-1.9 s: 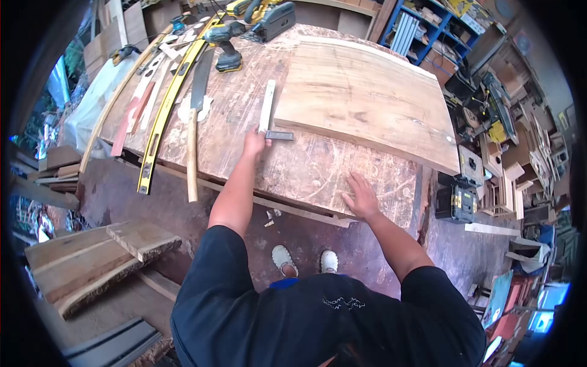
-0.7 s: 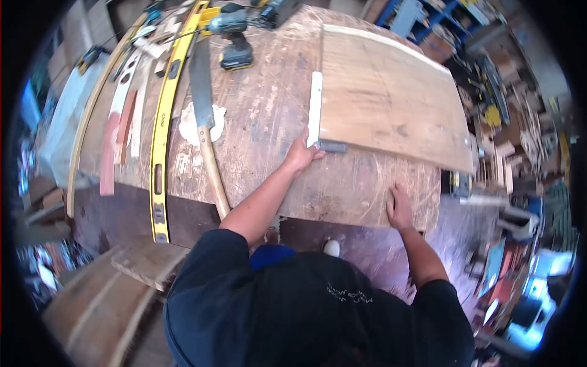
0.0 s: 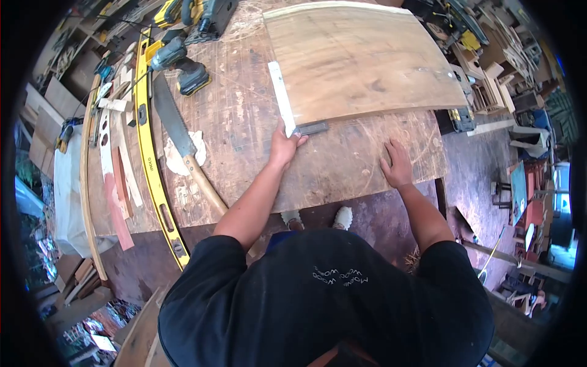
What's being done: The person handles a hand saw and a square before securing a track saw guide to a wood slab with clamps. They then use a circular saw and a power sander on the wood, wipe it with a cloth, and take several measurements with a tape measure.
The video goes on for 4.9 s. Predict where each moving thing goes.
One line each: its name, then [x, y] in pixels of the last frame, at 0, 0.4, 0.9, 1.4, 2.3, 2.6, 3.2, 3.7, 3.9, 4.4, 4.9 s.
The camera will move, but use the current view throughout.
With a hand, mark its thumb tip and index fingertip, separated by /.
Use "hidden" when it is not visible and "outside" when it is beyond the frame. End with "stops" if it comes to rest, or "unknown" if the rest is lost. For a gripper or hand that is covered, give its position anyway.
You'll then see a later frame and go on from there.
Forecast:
metal try square: [286, 112] [288, 111] [233, 153] stops
large live-edge wood slab: [362, 62] [362, 62] [362, 62] [362, 62] [362, 62] [364, 56] [361, 60] [366, 66] [364, 68] [368, 69] [377, 72]
left hand: [298, 133]/[288, 115] [297, 133]/[285, 114] [236, 174]/[223, 159] [236, 190]/[224, 174] [334, 119]/[310, 104] [323, 106]/[294, 91] [319, 108]/[295, 107] [320, 108]/[298, 108] [315, 114]/[291, 118] [309, 118]/[284, 117] [314, 119]/[295, 117]
right hand: [383, 160]/[388, 144] [384, 161]/[387, 145] [386, 161]/[389, 146] [389, 162]/[395, 148] [448, 157]/[452, 146] [460, 142]/[462, 136] [455, 82]/[457, 85] [458, 94]/[459, 101] [457, 96]/[457, 101] [458, 97]/[460, 107] [461, 101]/[460, 110]

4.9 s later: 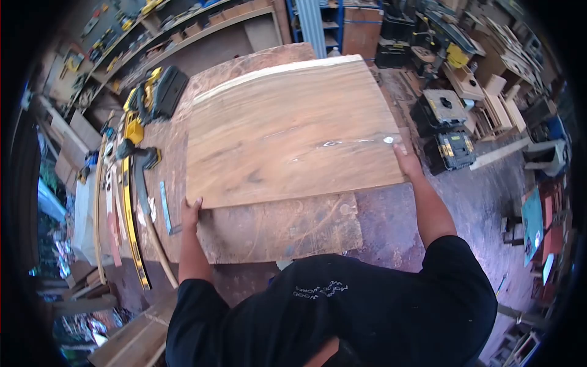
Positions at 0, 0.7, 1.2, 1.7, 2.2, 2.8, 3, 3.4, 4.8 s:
large live-edge wood slab: [292, 133] [293, 126] [283, 129] [280, 123] [285, 126] stops
long yellow spirit level: [127, 209] [127, 209] [127, 209] [127, 209] [127, 209] [127, 209] [127, 209] [123, 204] [116, 202]
left hand: [201, 199]/[193, 196] [213, 227]/[198, 222] [180, 215]/[177, 207] [188, 216]/[184, 205] [170, 247]/[165, 236] [147, 263]/[139, 254] [145, 260]/[137, 251] [136, 255]/[131, 244] [128, 241]/[124, 234]
right hand: [394, 146]/[405, 157] [395, 145]/[403, 155] [287, 191]/[298, 171] [242, 206]/[247, 181] [240, 207]/[244, 181] [219, 212]/[228, 191] [169, 246]/[168, 231] [150, 256]/[145, 243] [149, 254]/[143, 244]

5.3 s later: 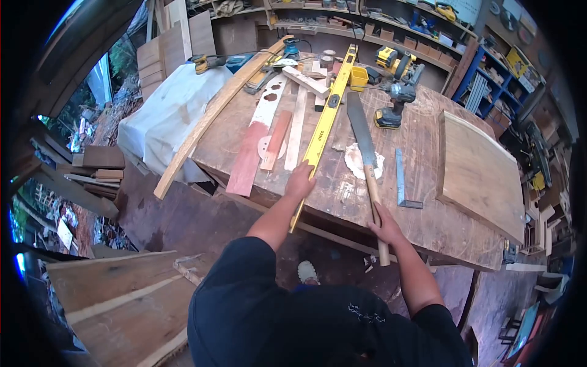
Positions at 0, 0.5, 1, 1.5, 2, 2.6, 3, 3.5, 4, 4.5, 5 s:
left hand: [315, 179]/[312, 167] [356, 236]/[351, 219] [486, 227]/[496, 213] [512, 219]/[512, 206] [520, 224]/[519, 211] [523, 197]/[519, 185] [524, 187]/[520, 177] unknown
right hand: [370, 224]/[377, 203] [456, 296]/[463, 288] [478, 329]/[481, 326] [466, 358]/[461, 362] [477, 338]/[475, 339] [515, 296]/[514, 298] [513, 283]/[513, 286] [524, 206]/[523, 207] [517, 183]/[516, 183] [490, 124]/[490, 126] [448, 56]/[445, 54]

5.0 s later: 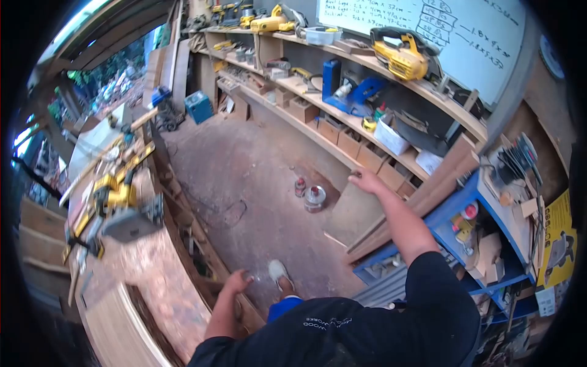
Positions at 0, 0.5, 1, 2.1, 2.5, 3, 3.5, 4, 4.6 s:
yellow tape measure: [369, 124] [364, 116] [275, 155] [290, 141] [292, 150] [286, 149] [284, 147] [280, 146] [200, 129]
left hand: [253, 279]/[247, 271] [227, 249]/[225, 250] [266, 168]/[267, 170] [270, 158]/[262, 156] [250, 182]/[238, 177] [248, 190]/[238, 184] [233, 173]/[235, 172] [231, 166]/[233, 170] [198, 141]/[199, 146]
right hand: [350, 180]/[354, 173] [362, 124]/[372, 120] [281, 174]/[281, 163] [288, 162]/[279, 150] [292, 164]/[285, 155] [286, 165]/[278, 157] [284, 164]/[277, 158] [284, 164]/[276, 163] [208, 140]/[206, 140]

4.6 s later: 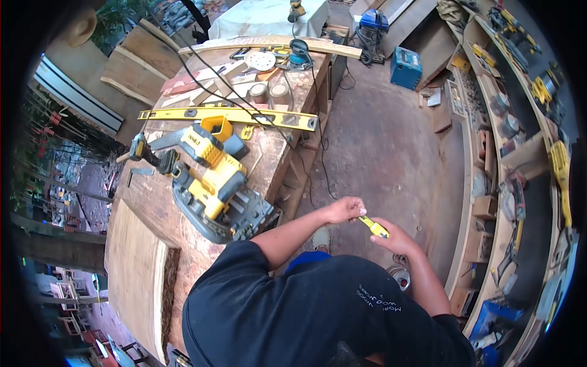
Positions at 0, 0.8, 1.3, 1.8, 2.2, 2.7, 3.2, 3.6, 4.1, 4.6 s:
yellow tape measure: [379, 230] [386, 99] [401, 59] [391, 31] [376, 30] [398, 70] [421, 156] [408, 239] [359, 322] [342, 350]
left hand: [366, 212]/[361, 216] [372, 92]/[370, 98] [392, 56]/[389, 59] [384, 28]/[381, 30] [373, 31]/[372, 37] [399, 79]/[398, 85] [426, 171]/[426, 174] [418, 251]/[419, 250] [373, 330]/[376, 327] [355, 356]/[357, 354]
right hand: [372, 240]/[373, 222] [387, 105]/[377, 100] [402, 59]/[395, 57] [392, 33]/[385, 32] [382, 32]/[372, 34] [408, 68]/[400, 76] [434, 149]/[423, 166] [419, 229]/[415, 248] [368, 315]/[369, 326] [348, 345]/[349, 356]

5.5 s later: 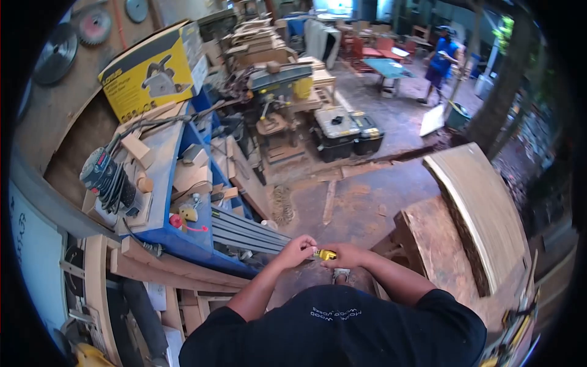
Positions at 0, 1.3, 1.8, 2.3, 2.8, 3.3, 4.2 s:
yellow tape measure: [327, 255] [313, 208] [310, 253] outside outside outside hidden
left hand: [313, 248]/[314, 247] [259, 242]/[262, 245] [277, 289]/[279, 290] outside outside outside unknown
right hand: [323, 265]/[319, 250] [314, 214]/[300, 211] [311, 259]/[296, 258] outside outside outside unknown

